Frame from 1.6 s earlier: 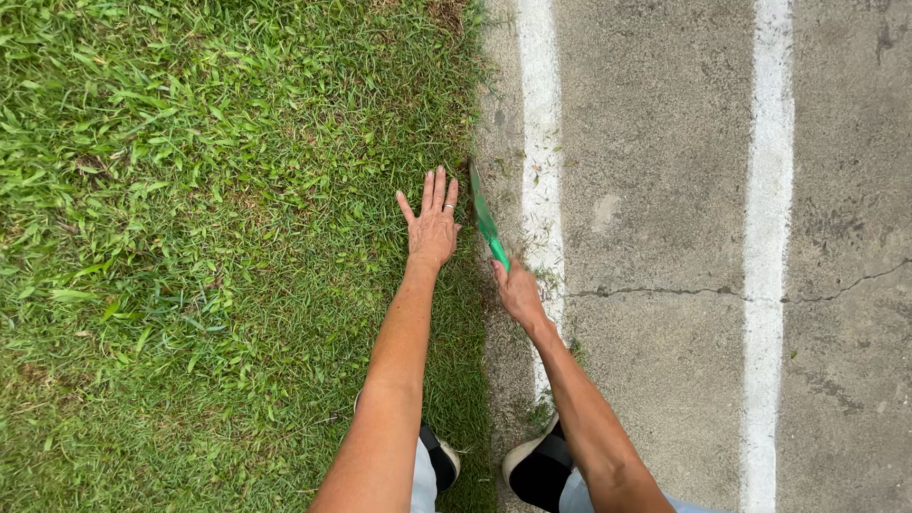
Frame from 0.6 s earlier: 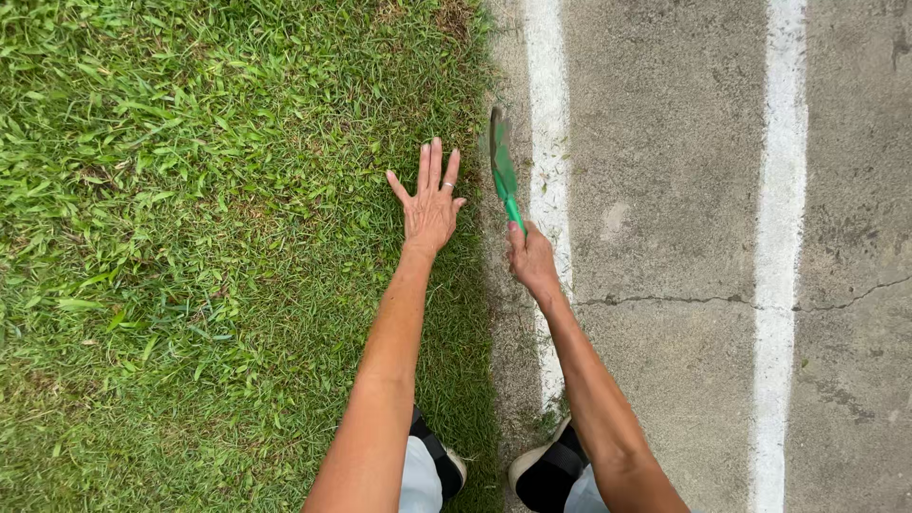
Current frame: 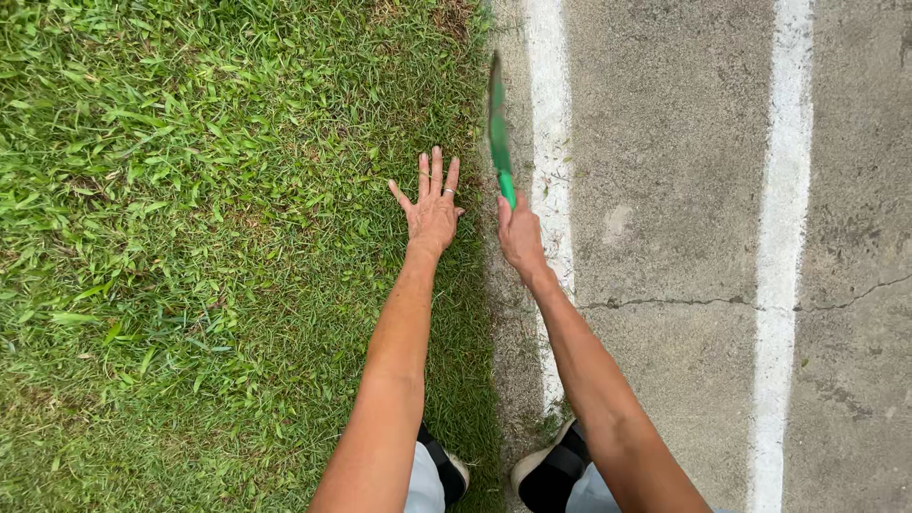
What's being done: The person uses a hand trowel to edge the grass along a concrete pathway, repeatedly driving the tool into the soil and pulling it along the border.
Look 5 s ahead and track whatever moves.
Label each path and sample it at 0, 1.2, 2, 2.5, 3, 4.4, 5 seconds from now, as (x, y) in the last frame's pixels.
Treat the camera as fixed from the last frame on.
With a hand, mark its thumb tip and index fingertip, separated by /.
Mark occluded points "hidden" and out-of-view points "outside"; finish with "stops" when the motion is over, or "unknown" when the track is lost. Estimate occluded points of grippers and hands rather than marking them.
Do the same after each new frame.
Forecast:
green hand trowel: (500, 140) (529, 118) (524, 64) (493, 127) (540, 86) (473, 178) (493, 172)
left hand: (458, 210)/(455, 157) (458, 175)/(463, 122) (459, 174)/(456, 122) (454, 157)/(446, 113) (448, 152)/(446, 114) (435, 154)/(442, 114) (433, 148)/(441, 102)
right hand: (503, 195)/(506, 197) (529, 194)/(523, 200) (517, 153)/(512, 158) (502, 198)/(489, 211) (503, 165)/(495, 167) (483, 233)/(482, 239) (501, 227)/(504, 238)

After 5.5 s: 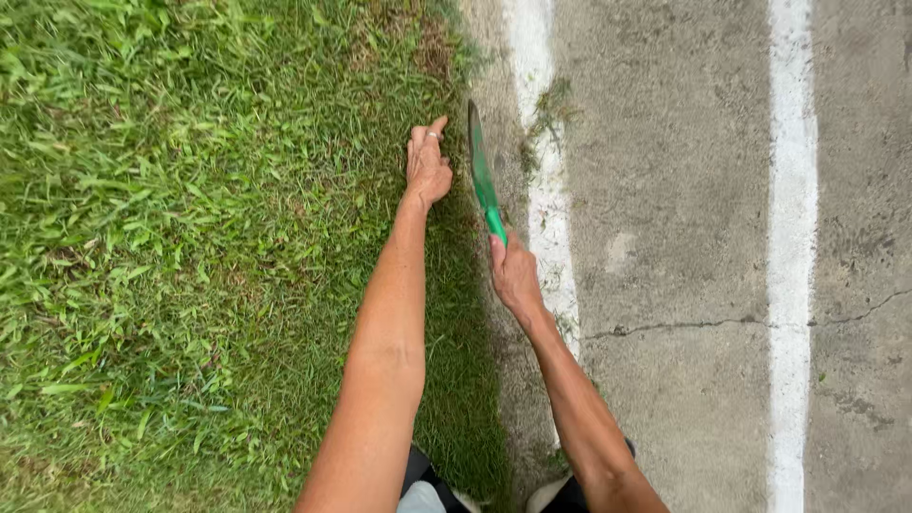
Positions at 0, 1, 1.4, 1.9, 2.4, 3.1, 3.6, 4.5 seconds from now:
green hand trowel: (483, 180) (480, 198) (486, 204) (516, 167) (478, 176) (490, 157) (469, 60) (462, 94)
left hand: (435, 166)/(443, 120) (430, 159)/(443, 109) (431, 165)/(443, 116) (430, 164)/(443, 114) (430, 159)/(444, 102) (444, 141)/(449, 84) (441, 135)/(438, 71) (441, 144)/(446, 87)
right hand: (496, 230)/(496, 239) (497, 244)/(500, 249) (502, 247)/(508, 253) (505, 234)/(504, 236) (493, 214)/(496, 222) (502, 209)/(503, 220) (494, 116)/(499, 126) (468, 130)/(472, 140)

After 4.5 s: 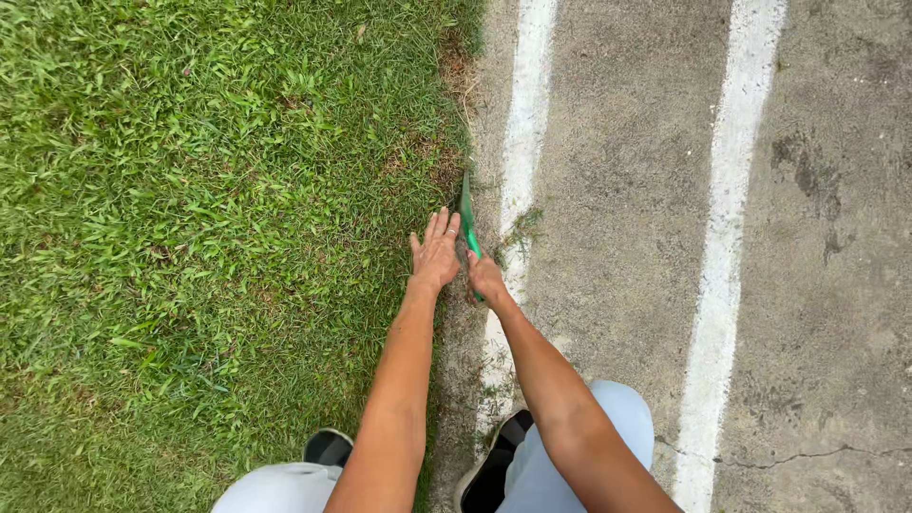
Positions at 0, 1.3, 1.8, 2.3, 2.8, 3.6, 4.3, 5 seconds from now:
green hand trowel: (467, 218) (524, 213) (519, 189) (487, 250) (486, 230) (482, 196) (519, 145) (487, 193)
left hand: (445, 257)/(456, 212) (456, 254)/(468, 219) (455, 245)/(464, 210) (463, 243)/(464, 205) (465, 244)/(463, 205) (465, 235)/(462, 196) (467, 235)/(465, 196) (472, 227)/(461, 184)
right hand: (469, 247)/(472, 255) (527, 259)/(526, 277) (523, 264)/(518, 269) (498, 288)/(509, 293) (497, 263)/(501, 272) (492, 237)/(510, 227) (515, 231)/(510, 238) (501, 230)/(503, 240)

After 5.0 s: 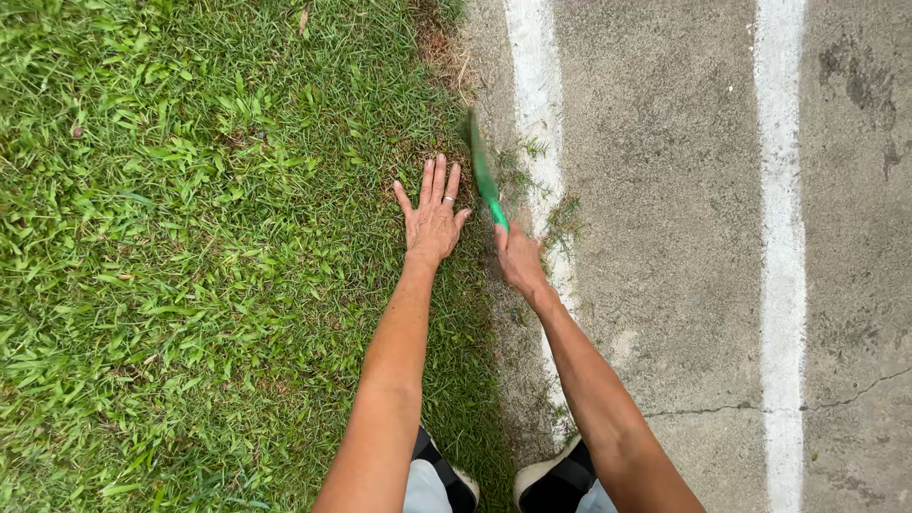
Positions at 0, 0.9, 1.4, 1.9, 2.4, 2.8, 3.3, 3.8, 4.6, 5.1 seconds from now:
green hand trowel: (484, 175) (485, 181) (484, 171) (503, 121) (517, 150) (525, 138) (506, 132) (564, 131) (528, 98) (499, 138)
left hand: (468, 211)/(455, 165) (461, 212)/(453, 168) (464, 206)/(454, 159) (461, 208)/(453, 163) (458, 209)/(452, 164) (459, 203)/(454, 157) (460, 211)/(456, 166) (454, 193)/(446, 146) (456, 197)/(449, 151) (452, 201)/(446, 155)
right hand: (501, 216)/(502, 226) (499, 227)/(501, 242) (503, 219)/(500, 232) (514, 213)/(507, 216) (524, 238)/(516, 244) (524, 225)/(516, 235) (503, 208)/(504, 208) (551, 219)/(538, 229) (525, 197)/(510, 207) (502, 183)/(506, 203)

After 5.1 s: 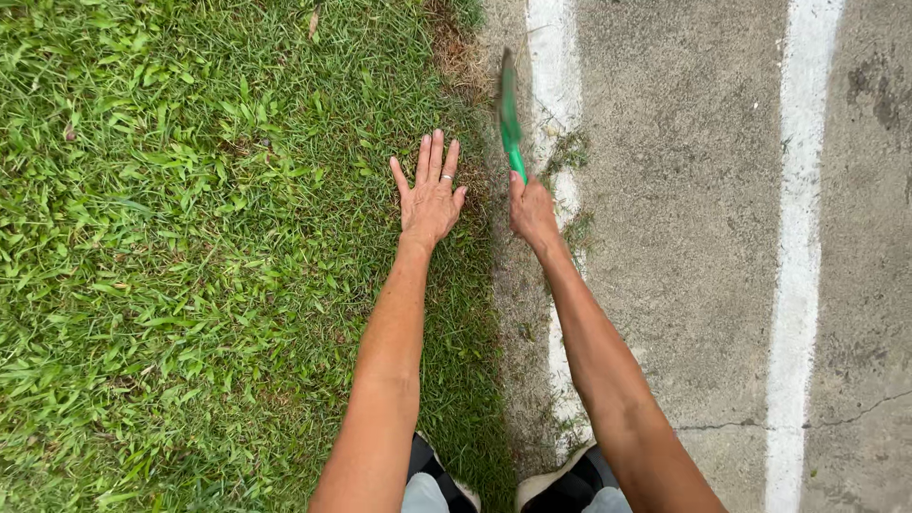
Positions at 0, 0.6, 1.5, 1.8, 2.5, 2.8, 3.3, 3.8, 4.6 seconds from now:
green hand trowel: (510, 121) (497, 111) (508, 244) (546, 191) (524, 192) (504, 224) (524, 229) (501, 239) (498, 200)
left hand: (462, 188)/(455, 142) (464, 179)/(456, 130) (452, 274)/(461, 227) (455, 239)/(465, 206) (451, 253)/(466, 214) (447, 255)/(464, 216) (440, 248)/(464, 207) (450, 245)/(465, 207) (442, 250)/(459, 209)
right hand: (513, 168)/(518, 189) (511, 163)/(507, 183) (506, 282)/(505, 299) (529, 289)/(519, 278) (530, 295)/(517, 292) (524, 303)/(513, 306) (514, 298)/(502, 301) (514, 282)/(509, 299) (508, 288)/(501, 288)

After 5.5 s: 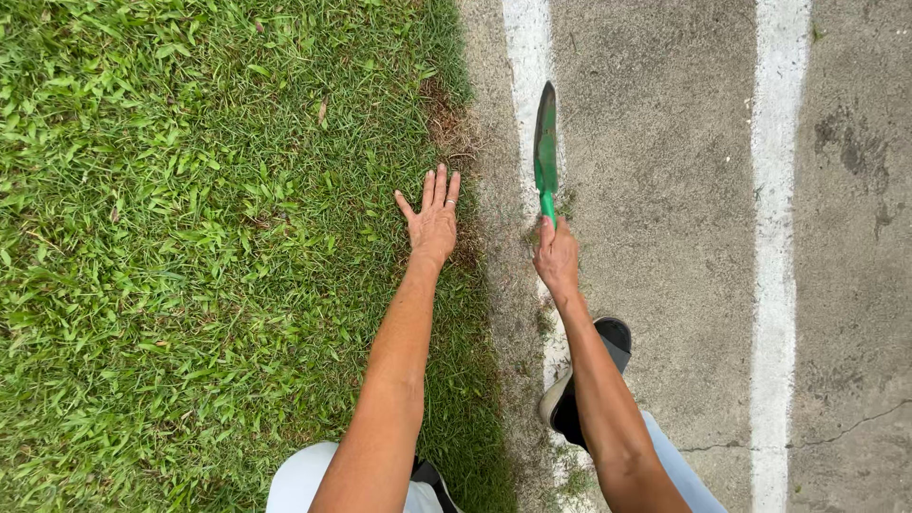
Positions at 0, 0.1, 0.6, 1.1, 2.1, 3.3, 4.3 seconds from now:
green hand trowel: (546, 157) (544, 140) (485, 165) (513, 126) (504, 108) (503, 170) (501, 210)
left hand: (438, 210)/(458, 170) (437, 212)/(458, 168) (443, 213)/(462, 172) (457, 208)/(463, 170) (449, 211)/(466, 164) (454, 201)/(473, 154) (456, 200)/(473, 151)
right hand: (547, 224)/(546, 233) (532, 218)/(526, 220) (499, 204)/(502, 206) (516, 178)/(509, 198) (529, 182)/(522, 200) (520, 216)/(519, 237) (515, 236)/(516, 256)

